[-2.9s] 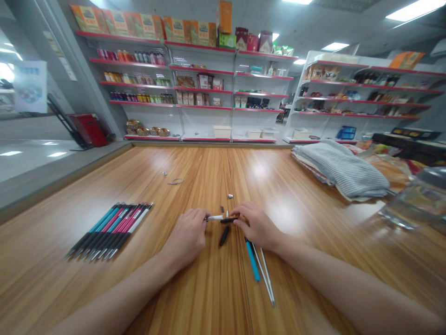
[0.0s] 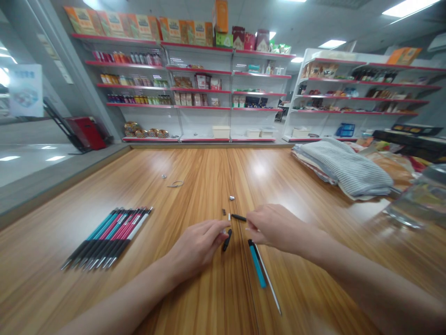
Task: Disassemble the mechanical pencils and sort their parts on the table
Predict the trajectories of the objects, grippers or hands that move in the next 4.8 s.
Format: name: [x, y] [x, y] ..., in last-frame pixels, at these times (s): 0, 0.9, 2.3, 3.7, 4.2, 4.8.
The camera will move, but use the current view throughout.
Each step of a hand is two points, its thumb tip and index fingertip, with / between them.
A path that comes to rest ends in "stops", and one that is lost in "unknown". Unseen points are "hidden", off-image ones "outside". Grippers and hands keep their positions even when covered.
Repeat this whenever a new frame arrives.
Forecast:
thin white inner tube: hidden [223, 218] [217, 209] [210, 215] [212, 216] [216, 217]
left hand: [223, 236]/[231, 227] [214, 225]/[213, 229] [208, 217]/[206, 225] [201, 219]/[198, 229] [201, 220]/[198, 230] [204, 223]/[200, 232]
right hand: [255, 228]/[257, 231] [245, 216]/[246, 222] [227, 240]/[223, 233] [237, 219]/[228, 217] [237, 219]/[229, 218] [236, 223]/[227, 222]

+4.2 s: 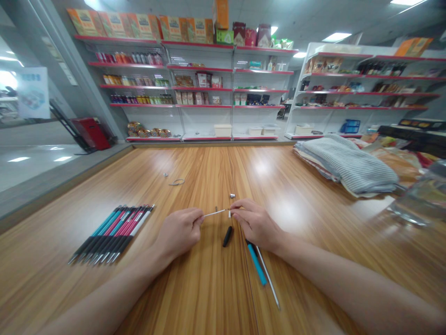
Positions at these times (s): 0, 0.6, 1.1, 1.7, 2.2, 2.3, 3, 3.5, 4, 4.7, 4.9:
black pencil grip: [227, 236] [227, 236] [227, 236] [227, 236] [227, 236] [227, 236] [227, 236] [227, 236] [227, 236] [230, 213] [233, 209]
thin white inner tube: [213, 214] [216, 215] [202, 200] [206, 203] [193, 203] [195, 202] [213, 209] [220, 220] [219, 219] [215, 215] [217, 215]
left hand: [202, 218]/[199, 227] [205, 220]/[201, 229] [198, 212]/[201, 219] [204, 214]/[207, 221] [194, 208]/[200, 207] [194, 207]/[199, 207] [210, 216]/[210, 226] [216, 225]/[215, 233] [215, 223]/[213, 233] [211, 220]/[210, 228] [211, 221]/[210, 229]
right hand: [237, 216]/[229, 216] [236, 221]/[227, 219] [240, 203]/[234, 191] [240, 206]/[232, 204] [242, 207]/[234, 206] [244, 206]/[236, 205] [248, 200]/[240, 199] [240, 215]/[232, 214] [235, 224]/[230, 223] [239, 212]/[235, 213] [243, 208]/[239, 208]

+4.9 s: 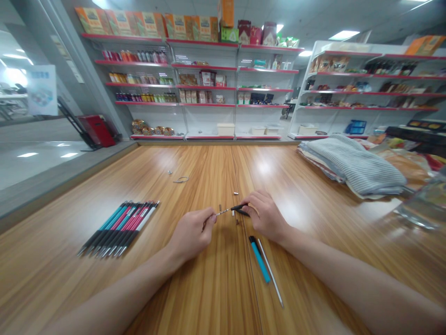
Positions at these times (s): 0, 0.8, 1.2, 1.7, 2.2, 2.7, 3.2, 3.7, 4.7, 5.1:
black pencil grip: [238, 207] [228, 218] stops
left hand: [216, 218]/[214, 226] [223, 224]/[225, 216] [222, 225]/[222, 225] [225, 229]/[225, 227] [226, 230]/[226, 226] [223, 225]/[219, 230] [222, 223]/[219, 230] [223, 224]/[220, 229] [223, 225]/[221, 227] [223, 225]/[227, 225]
right hand: [247, 206]/[243, 207] [239, 219]/[234, 217] [238, 225]/[232, 219] [237, 225]/[237, 223] [236, 228]/[240, 228] [240, 223]/[237, 223] [241, 219]/[237, 218] [243, 220]/[237, 219] [237, 222]/[234, 220] [236, 223]/[237, 224]

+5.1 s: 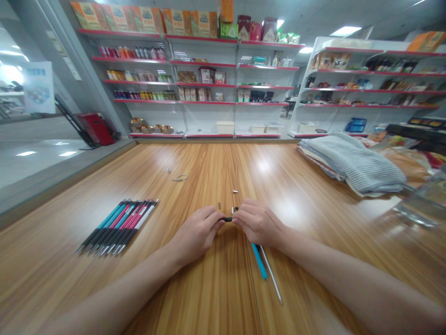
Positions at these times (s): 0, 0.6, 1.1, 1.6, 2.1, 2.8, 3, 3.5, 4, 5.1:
white pencil barrel: hidden hidden hidden [213, 221] [219, 223] [225, 202] [228, 203] [230, 206] [226, 208] [221, 214]
black pencil grip: [226, 220] [225, 221] [224, 217] [206, 199] [210, 203] [210, 202] [212, 203] [213, 212] [209, 210] [204, 214]
left hand: [222, 224]/[226, 223] [223, 224]/[225, 222] [221, 220]/[222, 219] [210, 205]/[211, 206] [214, 211]/[217, 208] [206, 200]/[213, 202] [206, 199]/[215, 207] [210, 203]/[203, 229] [206, 201]/[193, 221] [204, 201]/[194, 223]
right hand: [236, 221]/[237, 222] [236, 221]/[238, 223] [237, 218]/[237, 218] [231, 241]/[224, 218] [229, 254]/[219, 243] [247, 209]/[238, 201] [246, 206]/[237, 202] [247, 204]/[239, 199] [244, 209]/[237, 206] [236, 223]/[230, 211]

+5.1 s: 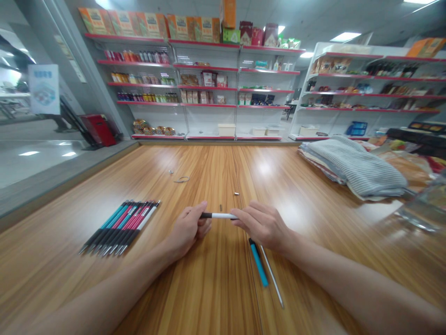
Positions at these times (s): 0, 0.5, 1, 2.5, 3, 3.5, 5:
white pencil barrel: [222, 216] [225, 217] [227, 223] [84, 201] [95, 214] [103, 214] [112, 213]
black pencil grip: [206, 216] [210, 217] [213, 225] hidden [71, 238] [89, 236] [90, 235]
turquoise pencil barrel: [259, 262] [259, 262] [259, 262] [259, 262] [259, 262] [259, 262] [245, 254]
left hand: [206, 203]/[196, 225] [210, 205]/[199, 227] [214, 216]/[204, 236] [97, 210]/[88, 211] [104, 221]/[99, 221] [115, 215]/[108, 219] [238, 264]/[256, 262]
right hand: [238, 225]/[232, 213] [239, 220]/[241, 219] [241, 221]/[244, 226] [242, 219]/[237, 209] [243, 217]/[238, 209] [243, 215]/[238, 211] [252, 204]/[247, 205]

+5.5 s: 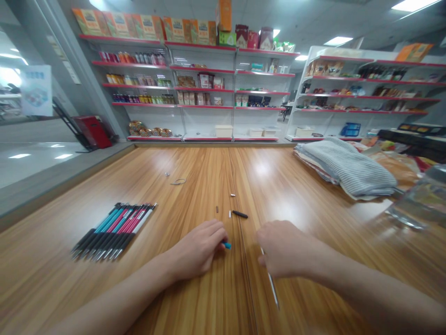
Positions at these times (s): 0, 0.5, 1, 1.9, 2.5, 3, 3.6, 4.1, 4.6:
thin white inner tube: [269, 277] [230, 242] [228, 240] [224, 245] [229, 240] [229, 240] [226, 247] [229, 245] [229, 245]
turquoise pencil barrel: [227, 246] [207, 233] [199, 219] [201, 213] [209, 210] [214, 227] [215, 230] [220, 230] hidden
left hand: [221, 245]/[226, 247] [206, 233]/[212, 231] [203, 220]/[204, 214] [202, 204]/[196, 200] [213, 214]/[214, 205] [220, 230]/[215, 236] [220, 233]/[214, 241] [223, 237]/[228, 233] [222, 232]/[224, 235]
right hand: [262, 251]/[266, 250] [244, 252]/[236, 242] [235, 229]/[234, 231] [230, 242]/[232, 243] [236, 228]/[228, 226] [234, 230]/[228, 231] [229, 236]/[228, 241] [235, 228]/[231, 230] [232, 232]/[229, 229]

